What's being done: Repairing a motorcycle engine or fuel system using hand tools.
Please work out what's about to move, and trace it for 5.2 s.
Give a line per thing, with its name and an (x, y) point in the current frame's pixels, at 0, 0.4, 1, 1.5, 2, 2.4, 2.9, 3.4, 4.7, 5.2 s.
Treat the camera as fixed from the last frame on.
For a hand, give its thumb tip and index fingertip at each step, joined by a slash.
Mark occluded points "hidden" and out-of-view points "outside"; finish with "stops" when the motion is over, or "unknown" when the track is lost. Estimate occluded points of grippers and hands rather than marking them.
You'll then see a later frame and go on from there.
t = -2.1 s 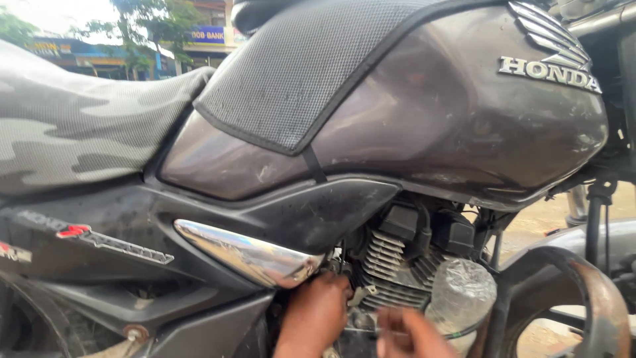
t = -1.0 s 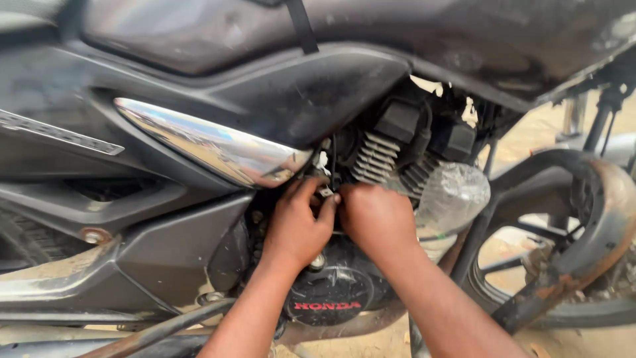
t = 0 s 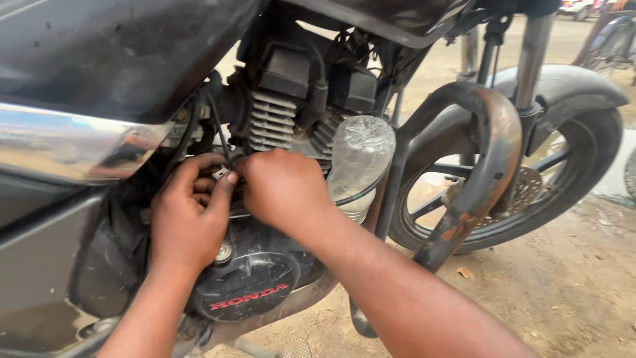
small metal carburetor fitting: (222, 173) (213, 176) (203, 178) (201, 180) (199, 180) (195, 181) (191, 189) (217, 177) (210, 174) (215, 169)
left hand: (231, 178)/(219, 162) (222, 182)/(212, 164) (213, 182)/(203, 164) (209, 181)/(199, 167) (206, 183)/(198, 168) (200, 184)/(186, 169) (190, 193)/(178, 185) (191, 193)/(179, 187) (214, 177)/(202, 166) (222, 173)/(212, 164)
right hand: (246, 186)/(251, 184) (243, 189)/(250, 187) (237, 191)/(245, 189) (233, 188)/(239, 187) (227, 190)/(226, 184) (224, 193)/(220, 185) (224, 198)/(231, 191) (243, 176)/(240, 179) (240, 180)/(251, 177) (250, 178)/(239, 167)

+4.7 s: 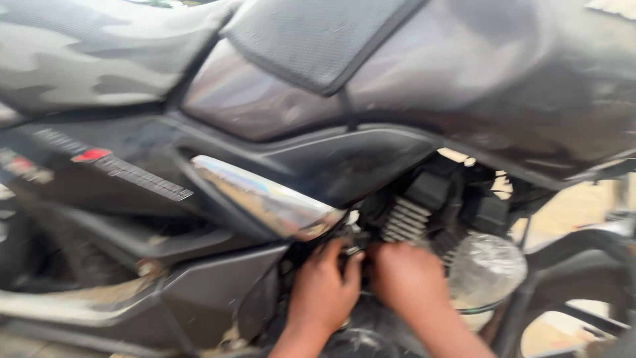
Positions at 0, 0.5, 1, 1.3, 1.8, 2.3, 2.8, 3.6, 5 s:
left hand: (358, 255)/(348, 243) (363, 253)/(355, 244) (362, 257)/(355, 249) (364, 255)/(358, 248) (366, 254)/(360, 247) (359, 253)/(356, 246) (362, 257)/(358, 250) (352, 256)/(348, 250) (335, 248)/(331, 244)
right hand: (372, 260)/(380, 259) (381, 261)/(372, 250) (379, 267)/(374, 258) (381, 265)/(381, 261) (383, 260)/(381, 252) (379, 262)/(381, 258) (385, 263)/(387, 262) (377, 268)/(379, 268) (352, 255)/(353, 243)

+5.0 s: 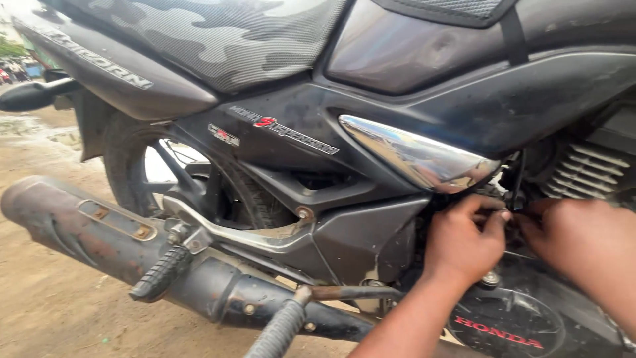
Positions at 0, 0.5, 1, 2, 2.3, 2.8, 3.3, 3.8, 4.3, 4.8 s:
small metal carburetor fitting: (508, 213) (524, 218) (520, 217) (528, 216) (529, 217) (514, 211) (506, 208) (503, 202) (501, 196) (500, 195)
left hand: (502, 212)/(496, 207) (519, 218)/(514, 216) (520, 219)/(511, 214) (524, 216)/(517, 213) (526, 215)/(520, 212) (512, 211)/(505, 209) (507, 210)/(498, 206) (502, 202)/(493, 200) (498, 199)/(492, 197) (499, 197)/(491, 196)
right hand: (522, 226)/(523, 212) (543, 236)/(547, 230) (550, 237)/(538, 222) (546, 229)/(544, 222) (547, 234)/(536, 220) (531, 235)/(524, 222) (520, 234)/(525, 222) (495, 211)/(492, 210) (503, 212)/(501, 210) (502, 211)/(500, 206)

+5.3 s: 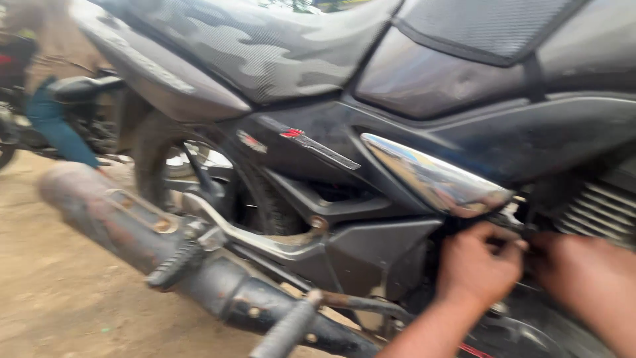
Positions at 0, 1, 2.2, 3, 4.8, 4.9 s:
small metal carburetor fitting: (523, 240) (544, 255) (601, 314) hidden hidden hidden
left hand: (522, 245)/(514, 242) (539, 253)/(531, 253) (584, 296)/(579, 291) (525, 270)/(530, 254) (538, 296)/(528, 236) (547, 296)/(535, 242)
right hand: (536, 262)/(532, 248) (559, 275)/(565, 273) outside/(630, 337) outside unknown

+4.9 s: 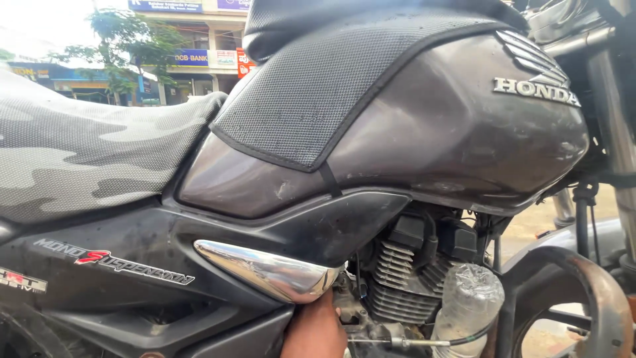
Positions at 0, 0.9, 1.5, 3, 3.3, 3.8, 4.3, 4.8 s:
long steel socket wrench: hidden (350, 300) (363, 302) (390, 297) (380, 313) (404, 308) (345, 328) (389, 300)
left hand: (336, 316)/(322, 278) (328, 326)/(333, 283) (329, 309)/(340, 269) (332, 293)/(335, 277) (324, 302)/(335, 276) (331, 289)/(336, 266) (331, 301)/(338, 277) (327, 293)/(336, 270)
right hand: outside/(520, 357) (376, 343)/(378, 326) (393, 332)/(394, 316) (433, 322)/(427, 306) (393, 334)/(389, 318) (419, 315)/(414, 320) (330, 354)/(330, 341) (428, 299)/(408, 303)

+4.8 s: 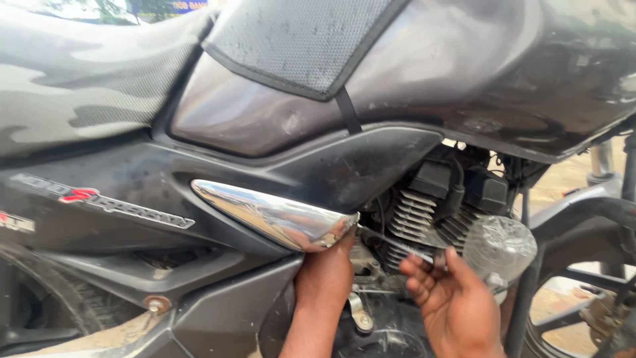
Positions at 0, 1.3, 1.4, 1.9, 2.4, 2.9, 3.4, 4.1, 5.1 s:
long steel socket wrench: (414, 253) (423, 255) (421, 261) (432, 261) hidden hidden hidden hidden hidden
left hand: (343, 245)/(352, 222) (333, 256)/(344, 226) (338, 258)/(344, 233) (341, 256)/(343, 234) (337, 259)/(341, 228) (347, 257)/(346, 228) (325, 271)/(310, 233) (324, 274)/(326, 246) (321, 287)/(321, 234)
right hand: (456, 252)/(434, 255) (459, 246)/(430, 252) (452, 249)/(426, 256) (468, 255)/(443, 279) (451, 307)/(437, 315) (350, 247)/(335, 246) (325, 247)/(322, 236) (334, 276)/(320, 254) (347, 270)/(333, 252)

